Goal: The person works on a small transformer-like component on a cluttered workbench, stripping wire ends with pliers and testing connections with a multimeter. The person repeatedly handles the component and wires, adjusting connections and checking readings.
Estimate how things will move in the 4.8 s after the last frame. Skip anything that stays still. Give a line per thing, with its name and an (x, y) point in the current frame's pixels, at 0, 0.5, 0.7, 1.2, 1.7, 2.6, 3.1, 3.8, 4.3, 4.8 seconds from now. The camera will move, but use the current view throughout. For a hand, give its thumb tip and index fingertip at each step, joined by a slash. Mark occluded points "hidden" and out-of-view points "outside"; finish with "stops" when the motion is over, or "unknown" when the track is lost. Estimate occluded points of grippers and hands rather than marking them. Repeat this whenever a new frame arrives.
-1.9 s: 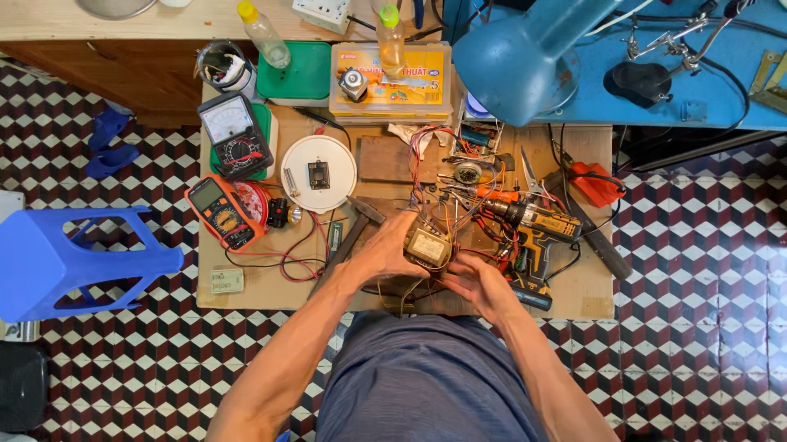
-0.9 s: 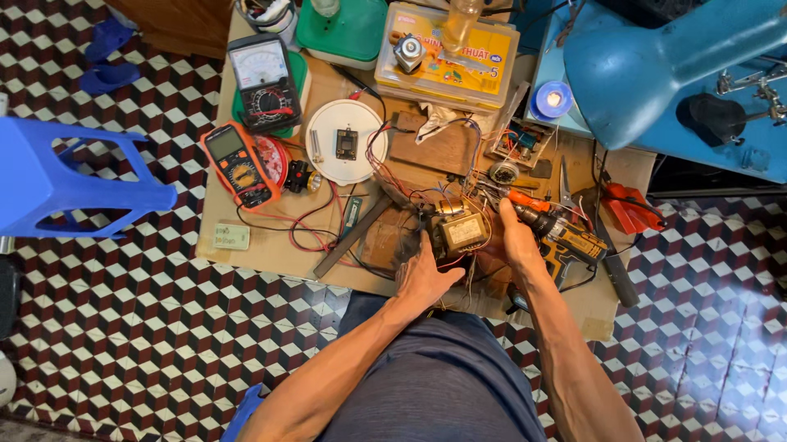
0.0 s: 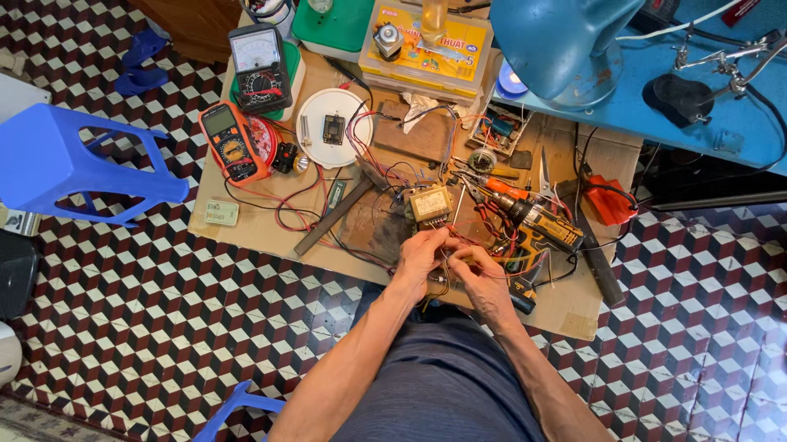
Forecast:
left hand: (443, 230)/(451, 234) (458, 236)/(462, 237) (468, 244)/(467, 232) (428, 264)/(417, 248) (490, 218)/(507, 205) (459, 224)/(459, 214) (383, 186)/(385, 178) (399, 221)/(392, 223) (399, 186)/(409, 156) (414, 181)/(419, 176)
right hand: (455, 259)/(453, 259) (483, 267)/(467, 262) (486, 264)/(471, 259) (577, 256)/(560, 241) (499, 261)/(483, 251) (459, 242)/(451, 239) (557, 223)/(546, 224) (581, 300)/(573, 288) (533, 267)/(536, 260) (480, 241)/(489, 236)

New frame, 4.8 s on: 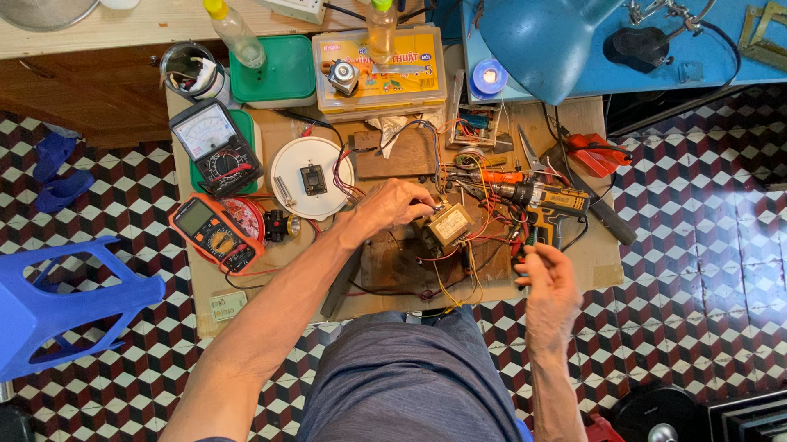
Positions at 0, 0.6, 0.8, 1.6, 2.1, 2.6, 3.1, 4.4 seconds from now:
left hand: (430, 213)/(430, 206) (424, 214)/(424, 214) (423, 232)/(422, 242) (442, 256)/(450, 257) (439, 247)/(447, 251) (508, 289)/(510, 289) (493, 273)/(499, 278) (500, 218)/(503, 198)
right hand: (531, 257)/(533, 246) (442, 250)/(456, 205) (464, 251)/(445, 203) (467, 302)/(460, 298) (524, 325)/(509, 324) (525, 312)/(510, 302) (555, 299)/(534, 289) (511, 217)/(509, 201)

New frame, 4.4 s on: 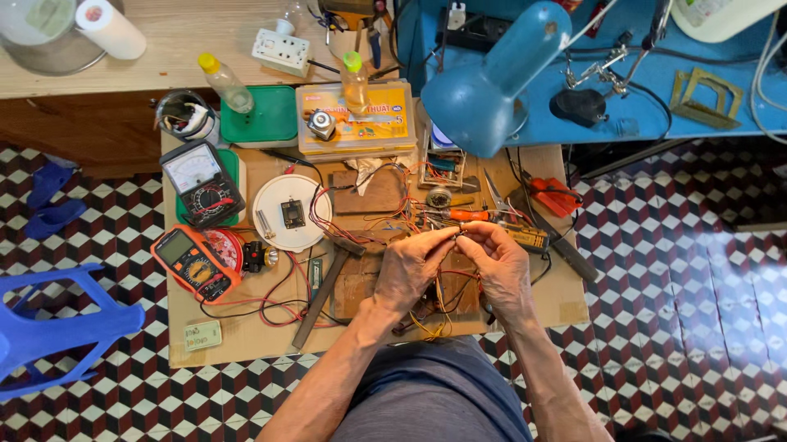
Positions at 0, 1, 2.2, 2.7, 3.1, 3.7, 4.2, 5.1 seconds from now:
yellow and black cordless drill: (526, 238) (526, 238) (526, 238) (526, 238) (526, 238) (526, 238) (544, 222) (539, 239)
left hand: (452, 243)/(455, 225) (458, 216)/(456, 207) (429, 241)/(428, 239) (444, 240)/(443, 247) (424, 241)/(429, 243) (412, 244)/(417, 233) (408, 245)/(410, 244) (392, 242)/(398, 241)
right hand: (465, 243)/(465, 228) (499, 207)/(485, 206) (456, 230)/(444, 237) (455, 224)/(443, 232) (525, 205)/(514, 211) (479, 263)/(478, 250) (503, 233)/(496, 225) (449, 190)/(447, 192)

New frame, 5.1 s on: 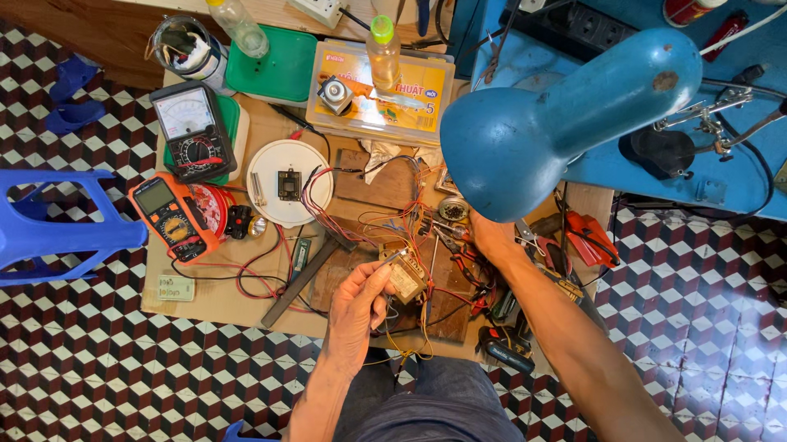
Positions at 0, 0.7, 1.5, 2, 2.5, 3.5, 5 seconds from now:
yellow-handled pliers: hidden (468, 246) (480, 297) (457, 300) (448, 299) (444, 298) (467, 297)
left hand: (381, 274)/(390, 271) (380, 273)/(388, 266) (432, 280)/(435, 268) (422, 273)/(423, 268) (418, 276)/(419, 269) (415, 272)/(416, 266) (418, 286)/(425, 292)
right hand: (476, 202)/(474, 202) (480, 255)/(490, 252) (484, 331)/(490, 299) (467, 331)/(470, 282) (455, 325)/(460, 278) (460, 324)/(457, 284) (462, 293)/(457, 282)

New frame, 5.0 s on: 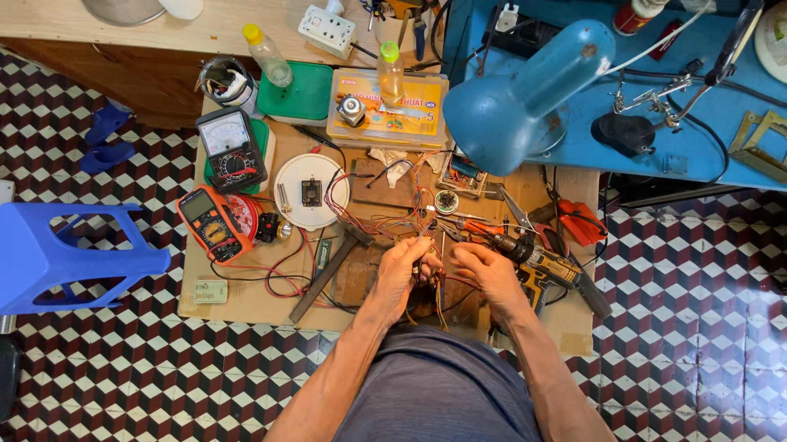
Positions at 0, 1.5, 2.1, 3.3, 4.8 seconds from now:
left hand: (424, 240)/(429, 248) (428, 254)/(435, 259) (412, 253)/(423, 250) (374, 290)/(385, 279) (224, 250)/(241, 259)
right hand: (461, 253)/(456, 249) (439, 243)/(434, 234) (422, 248)/(422, 227) (380, 296)/(382, 285) (279, 305)/(289, 303)

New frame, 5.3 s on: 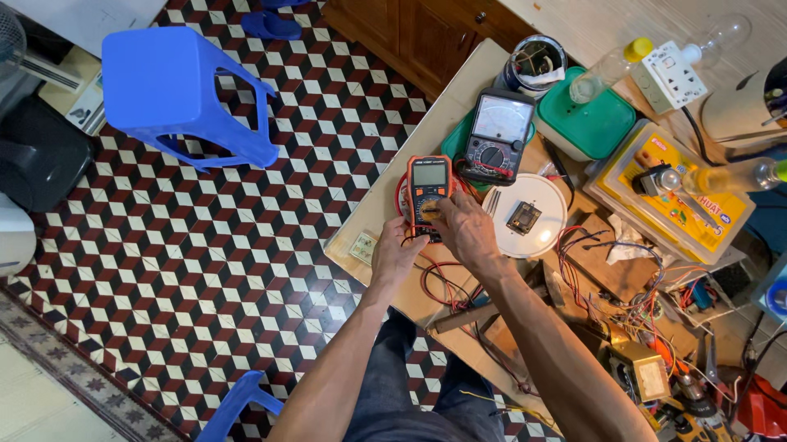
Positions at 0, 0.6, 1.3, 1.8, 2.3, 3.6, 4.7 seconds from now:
left hand: (427, 239)/(401, 220) (424, 237)/(410, 223) (423, 210)/(414, 194) (448, 239)/(442, 221) (419, 227)/(410, 218) (432, 244)/(422, 229) (439, 245)/(421, 211)
right hand: (436, 224)/(441, 207) (433, 222)/(439, 211) (475, 206)/(482, 198) (474, 211)/(472, 196) (466, 202)/(469, 196) (440, 204)/(449, 217) (451, 216)/(444, 209)

